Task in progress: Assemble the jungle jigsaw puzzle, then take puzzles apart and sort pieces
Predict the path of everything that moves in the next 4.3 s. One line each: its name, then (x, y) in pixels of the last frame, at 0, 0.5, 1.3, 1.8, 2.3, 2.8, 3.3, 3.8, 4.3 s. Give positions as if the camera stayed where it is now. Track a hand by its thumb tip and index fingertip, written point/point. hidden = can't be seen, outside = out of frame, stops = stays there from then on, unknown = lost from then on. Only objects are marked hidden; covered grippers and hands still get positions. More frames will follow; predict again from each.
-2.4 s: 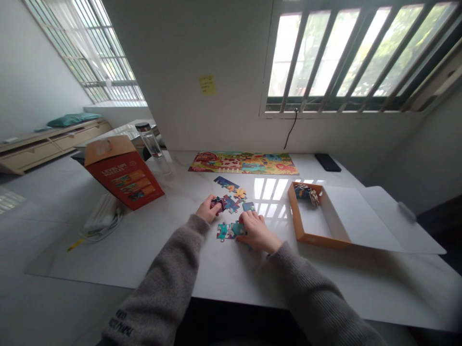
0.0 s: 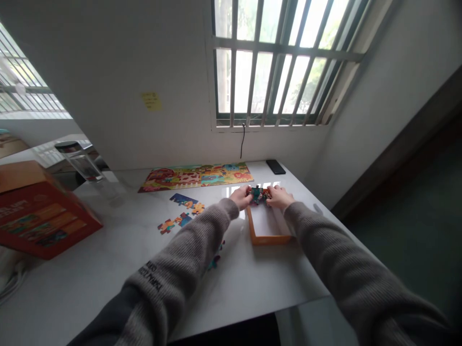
stack of dark blue puzzle pieces: (182, 200) (182, 200) (182, 200) (182, 200) (182, 200) (181, 211) (179, 210) (179, 214) (164, 214)
left hand: (253, 196)/(254, 194) (261, 202)/(262, 201) (259, 193)/(257, 192) (240, 189)/(240, 187) (169, 203)/(175, 196) (175, 217)/(178, 210) (184, 213)/(184, 207) (188, 222)/(182, 215) (171, 211)/(165, 212)
right hand: (267, 199)/(266, 190) (268, 198)/(267, 189) (262, 201)/(262, 190) (263, 200)/(263, 186) (204, 233)/(198, 221) (204, 230)/(194, 222) (206, 227)/(197, 222) (198, 228)/(194, 225) (184, 233)/(190, 225)

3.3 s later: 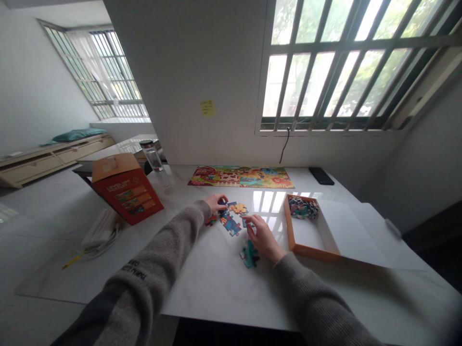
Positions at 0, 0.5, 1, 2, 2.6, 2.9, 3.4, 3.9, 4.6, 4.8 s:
stack of dark blue puzzle pieces: (222, 205) (223, 209) (212, 206) (235, 221) (206, 218) (211, 216) (210, 214) (213, 218) (219, 217) (219, 215)
yellow and blue puzzle piece: (240, 208) (240, 208) (240, 208) (240, 208) (232, 207) stops
left hand: (226, 208)/(226, 203) (229, 218)/(224, 211) (218, 205)/(212, 205) (237, 212)/(240, 214) (205, 216)/(204, 214) (215, 214)/(211, 211) (212, 213)/(208, 209) (217, 225)/(211, 216) (222, 211)/(221, 208) (224, 213)/(220, 208)
right hand: (249, 225)/(241, 220) (241, 225)/(237, 222) (226, 227)/(232, 221) (243, 212)/(235, 207) (238, 214)/(236, 209) (236, 208)/(236, 212) (243, 207)/(240, 203) (242, 217)/(247, 212) (225, 214)/(226, 210) (233, 207)/(226, 205)

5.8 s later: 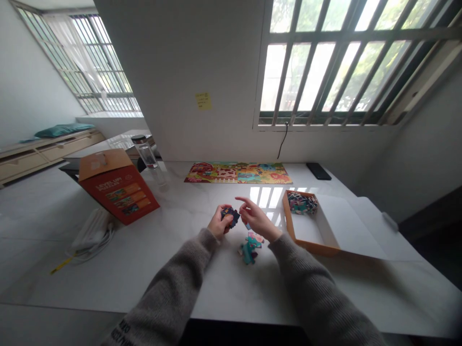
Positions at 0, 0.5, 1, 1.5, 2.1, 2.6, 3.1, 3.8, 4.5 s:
stack of dark blue puzzle pieces: (230, 217) (229, 217) (234, 220) (233, 222) (236, 224) (235, 224) (237, 228) (308, 204) (303, 209)
left hand: (234, 216)/(230, 208) (232, 217)/(229, 209) (237, 217)/(234, 210) (238, 218)/(234, 212) (240, 218)/(236, 212) (241, 220)/(236, 213) (241, 227)/(240, 216) (315, 217)/(308, 200) (298, 216)/(302, 202)
right hand: (241, 210)/(235, 200) (248, 226)/(250, 220) (250, 223)/(245, 214) (261, 234)/(260, 231) (251, 240)/(253, 232) (249, 263)/(253, 247) (253, 257)/(249, 245) (314, 212)/(305, 201) (307, 215)/(305, 198)

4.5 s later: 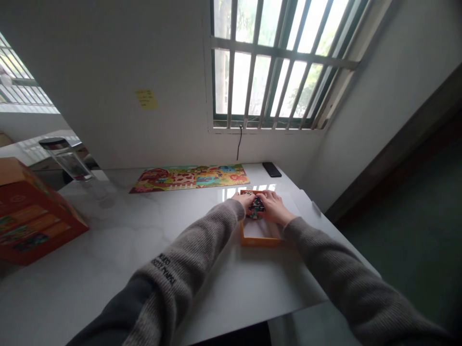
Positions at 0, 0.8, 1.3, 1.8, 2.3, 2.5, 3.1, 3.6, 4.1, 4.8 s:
orange box with white lid: (267, 221) (264, 230) (231, 243) (220, 249) (210, 255) (210, 256) (214, 254) (212, 254) (208, 252) (207, 250)
stack of dark blue puzzle pieces: (256, 207) (247, 208) (216, 218) (208, 227) (198, 233) (197, 234) (198, 240) stops
left hand: (251, 214)/(255, 200) (242, 217)/(241, 201) (214, 226)/(216, 211) (206, 226)/(205, 215) (198, 228)/(200, 218) (197, 230)/(197, 221) (175, 217)/(178, 214) (150, 194)/(145, 187) (186, 190)/(186, 182) unknown
right hand: (259, 212)/(257, 196) (248, 220)/(243, 195) (217, 233)/(217, 203) (209, 232)/(205, 209) (206, 239)/(192, 212) (201, 245)/(191, 213) (221, 193)/(217, 188) (221, 200)/(219, 201) (216, 201)/(214, 205) (217, 202)/(214, 205)

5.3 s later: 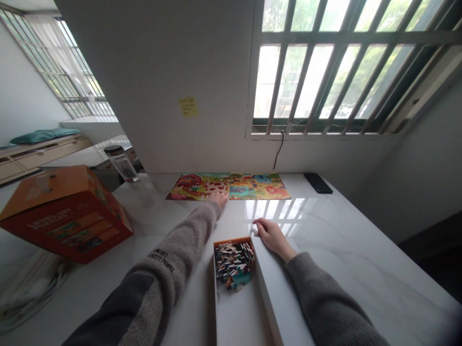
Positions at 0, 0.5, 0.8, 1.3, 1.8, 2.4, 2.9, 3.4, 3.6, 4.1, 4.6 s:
orange box with white lid: (250, 290) (257, 320) (299, 326) outside stops
farm jigsaw puzzle: (199, 187) (190, 208) (185, 229) (186, 258) (179, 265) stops
bunch of yellow-green farm puzzle pieces: hidden hidden hidden hidden hidden hidden (227, 254) (251, 249) (222, 302) (244, 300) (232, 275)
left hand: (223, 199)/(226, 198) (210, 226)/(215, 224) (222, 241)/(225, 239) (232, 269)/(235, 264) (220, 267)/(223, 254) (219, 265)/(221, 251) (219, 258)/(222, 254) (214, 258)/(226, 250) (216, 262)/(226, 254) (212, 282)/(217, 276) (214, 279)/(217, 282)
right hand: (258, 223)/(253, 225) (260, 230)/(255, 232) (285, 230)/(279, 231) (300, 221)/(293, 216) (233, 264)/(228, 256) (225, 256)/(220, 251) (232, 254)/(228, 253) (254, 251)/(250, 250) (233, 307)/(218, 301) (252, 303)/(239, 296) (225, 278)/(228, 258)

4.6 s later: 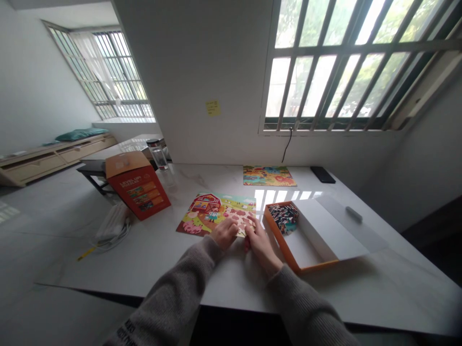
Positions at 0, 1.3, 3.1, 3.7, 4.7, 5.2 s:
farm jigsaw puzzle: (218, 214) (220, 215) (219, 224) (224, 224) (218, 224) (218, 224)
bunch of yellow-green farm puzzle pieces: (250, 226) (244, 227) (243, 223) (241, 225) (255, 219) (236, 223)
bunch of red and yellow farm puzzle pieces: hidden hidden hidden (221, 219) (224, 223) (228, 227)
left hand: (236, 230)/(238, 234) (204, 201)/(205, 193) (196, 211)/(191, 209) (222, 210)/(222, 214) (232, 222)/(226, 219) (231, 214)/(232, 215)
right hand: (246, 225)/(247, 217) (242, 226)/(242, 222) (243, 222)/(241, 221) (242, 221)/(237, 220) (250, 218)/(253, 209) (239, 219)/(236, 212)

